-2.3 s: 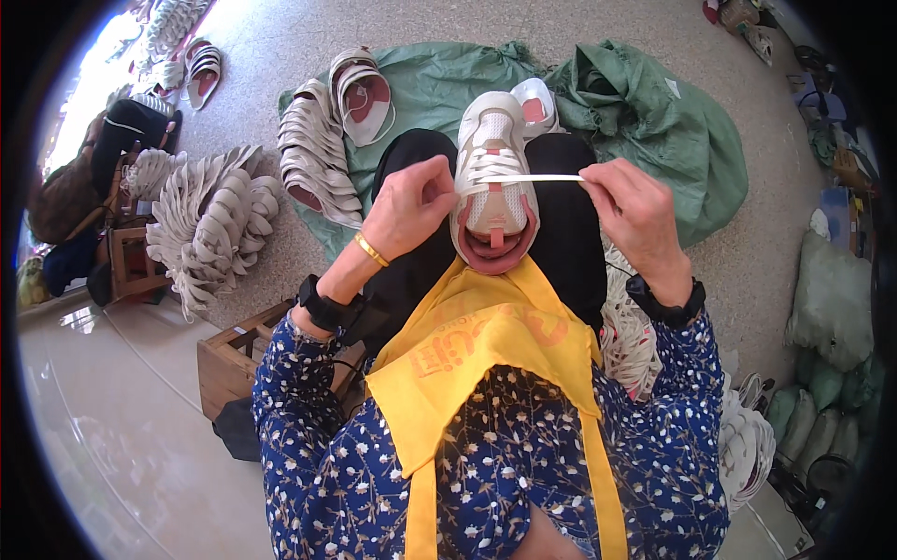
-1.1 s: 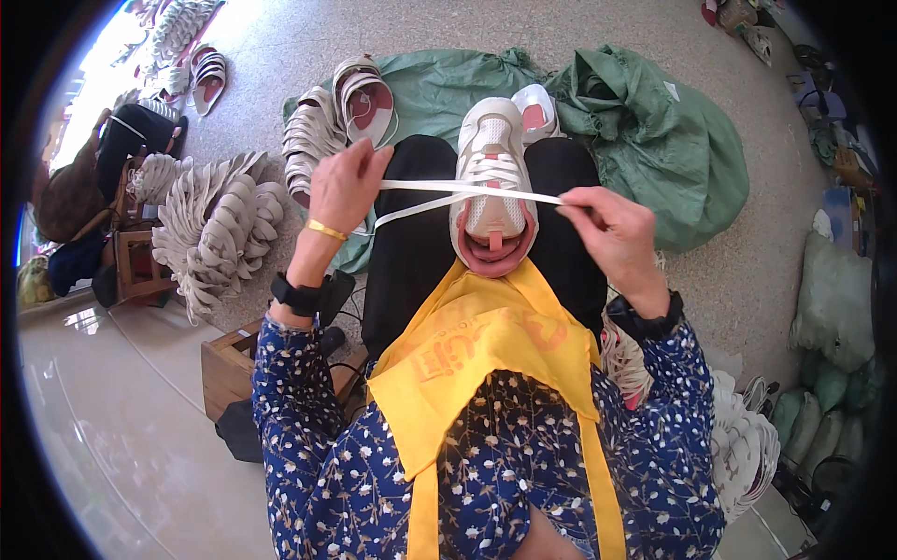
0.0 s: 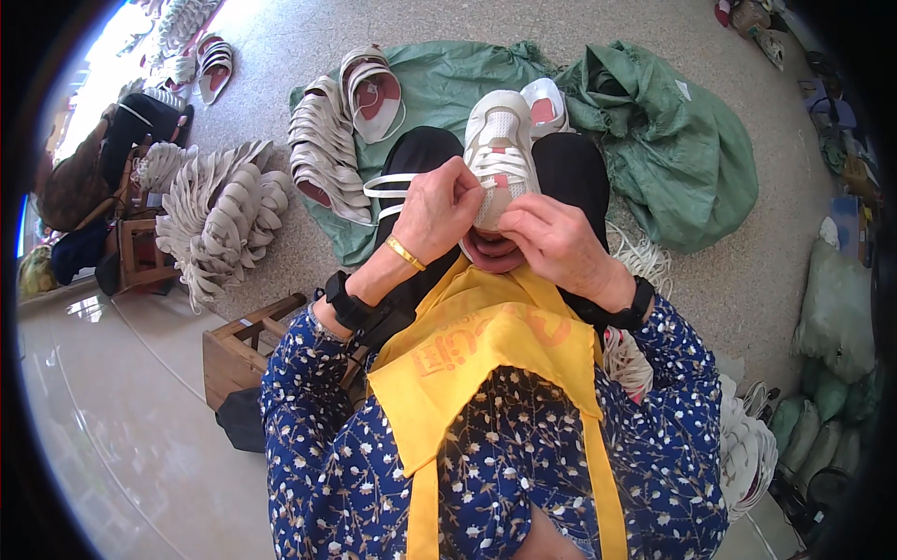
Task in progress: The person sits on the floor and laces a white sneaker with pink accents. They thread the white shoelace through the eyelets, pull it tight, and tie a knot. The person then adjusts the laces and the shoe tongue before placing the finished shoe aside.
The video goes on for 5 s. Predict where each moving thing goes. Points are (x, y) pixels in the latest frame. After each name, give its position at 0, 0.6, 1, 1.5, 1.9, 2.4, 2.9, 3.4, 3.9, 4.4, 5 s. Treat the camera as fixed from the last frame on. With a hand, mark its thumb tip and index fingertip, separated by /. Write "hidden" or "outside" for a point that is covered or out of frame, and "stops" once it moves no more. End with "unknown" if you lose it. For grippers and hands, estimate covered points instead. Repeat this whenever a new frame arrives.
white shoelace: (484, 171) (498, 168) (502, 170) (504, 171) (508, 180) (518, 183) (501, 179) stops
left hand: (476, 188)/(468, 187) (484, 188)/(478, 184) (483, 186)/(484, 181) (493, 183)/(482, 180) (433, 171)/(435, 163) (464, 196)/(463, 180) (447, 186)/(437, 187) (370, 204)/(363, 202) (268, 216)/(262, 218) (253, 218)/(247, 217) (247, 97)/(244, 99)
right hand: (507, 240)/(509, 228) (515, 235)/(511, 227) (532, 190)/(530, 182) (522, 186)/(525, 180) (652, 152)/(646, 159) (772, 192)/(769, 182) (558, 182)/(557, 176) (661, 210)/(661, 207) (681, 211)/(677, 207) (701, 219)/(698, 214) (682, 179)/(680, 190)

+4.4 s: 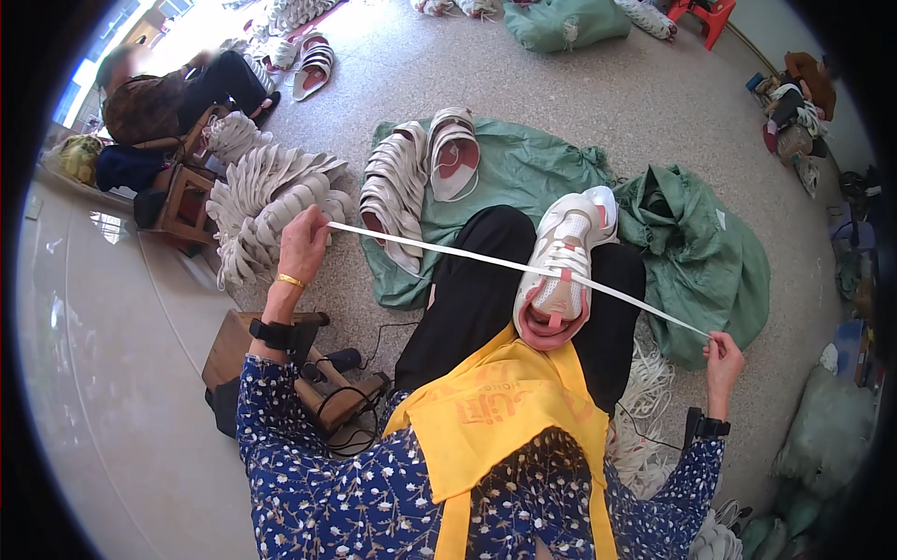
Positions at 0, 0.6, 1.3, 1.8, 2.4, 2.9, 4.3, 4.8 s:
left hand: (323, 227)/(318, 223) (372, 116)/(368, 116) (511, 270)/(503, 268) (515, 271)/(504, 270) (526, 264)/(517, 264) (520, 264)/(514, 263) (535, 282)/(534, 268) (531, 284)/(534, 268)
right hand: (713, 338)/(711, 333) (705, 300)/(701, 310) (600, 270)/(597, 271) (595, 285)/(595, 279) (589, 286)/(591, 281) unknown

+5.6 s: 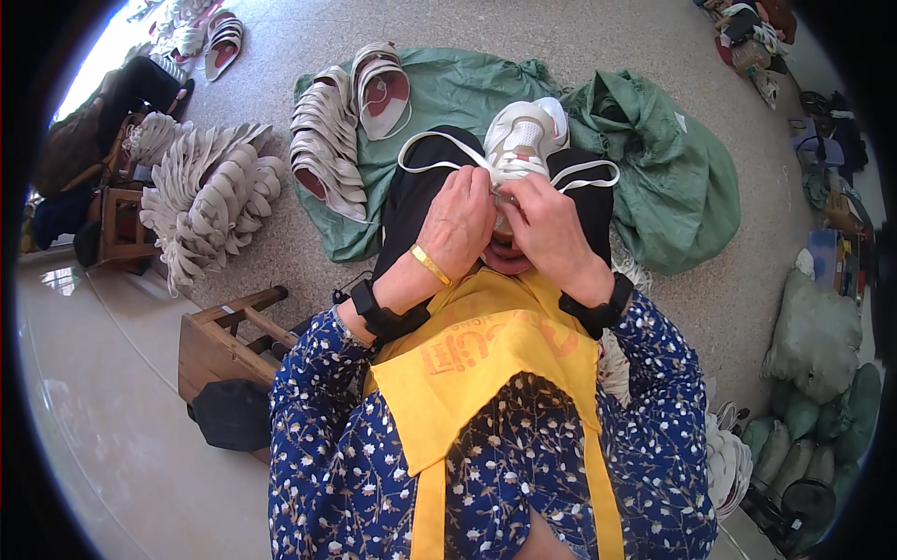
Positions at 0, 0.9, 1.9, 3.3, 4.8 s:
white sneaker upper with pink accents: (514, 182) (520, 189) (536, 191) (517, 188) (517, 190)
white shoelace: (512, 168) (517, 170) (530, 173) (513, 192) (516, 195)
left hand: (489, 199)/(487, 187) (486, 193)/(480, 189) (526, 208)/(526, 204) (474, 186)/(475, 178) (470, 186)/(464, 180)
right hand: (504, 201)/(509, 194) (526, 192)/(531, 200) (542, 148)/(542, 163) (536, 191)/(534, 191) (554, 221)/(564, 216)

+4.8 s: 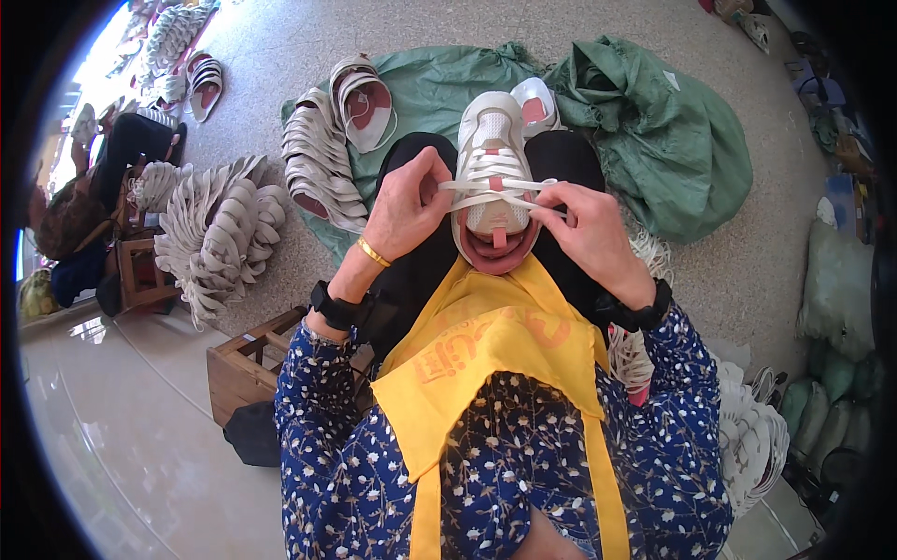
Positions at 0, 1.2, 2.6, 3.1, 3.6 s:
left hand: (448, 188)/(440, 184) (458, 190)/(434, 189) (444, 212)/(436, 213) (414, 209)/(410, 211) (349, 243)/(342, 242)
right hand: (538, 209)/(548, 203) (548, 197)/(559, 200) (546, 189)/(551, 188) (582, 205)/(582, 200) (636, 227)/(633, 220)

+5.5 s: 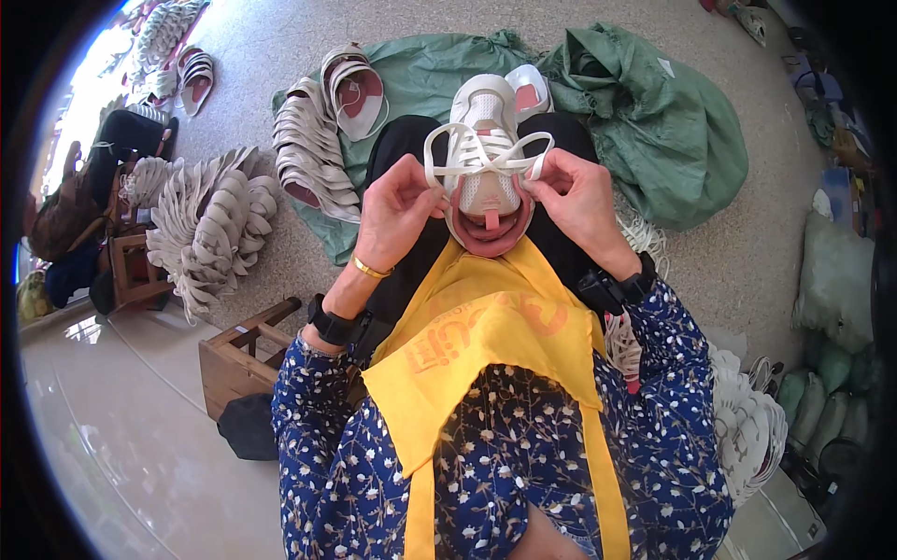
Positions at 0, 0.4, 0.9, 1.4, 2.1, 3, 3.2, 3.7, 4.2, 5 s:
left hand: (438, 190)/(431, 189) (443, 178)/(439, 177) (448, 184)/(442, 181) (451, 181)/(441, 180) (461, 190)/(450, 185) (454, 187)/(451, 173) (452, 185)/(447, 177) (459, 184)/(449, 181) (454, 188)/(448, 181) (451, 179)/(446, 180)
right hand: (530, 179)/(533, 176) (540, 182)/(548, 183) (549, 189)/(560, 191) (533, 190)/(539, 180) (535, 192)/(533, 182) (480, 210)/(482, 198) (470, 188)/(473, 182) (536, 240)/(542, 238) (543, 177)/(543, 157) (540, 192)/(544, 182)

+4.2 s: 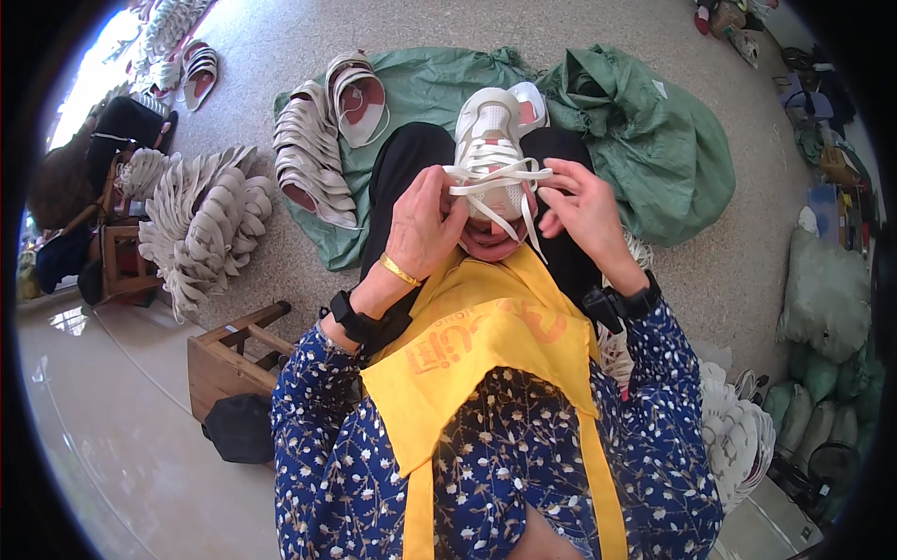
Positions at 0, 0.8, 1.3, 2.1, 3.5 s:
white sneaker upper with pink accents: (492, 175) (490, 175) (489, 175) (483, 166) (432, 38)
white shoelace: (495, 179) (495, 180) (492, 180) (475, 159) outside
left hand: (458, 195)/(453, 188) (456, 186)/(451, 186) (440, 183)/(436, 187) (478, 254)/(487, 214) (415, 76)/(402, 32)
right hand: (543, 188)/(543, 170) (540, 203)/(545, 193) (529, 201)/(540, 188) (514, 166)/(520, 151) (636, 239)/(624, 212)

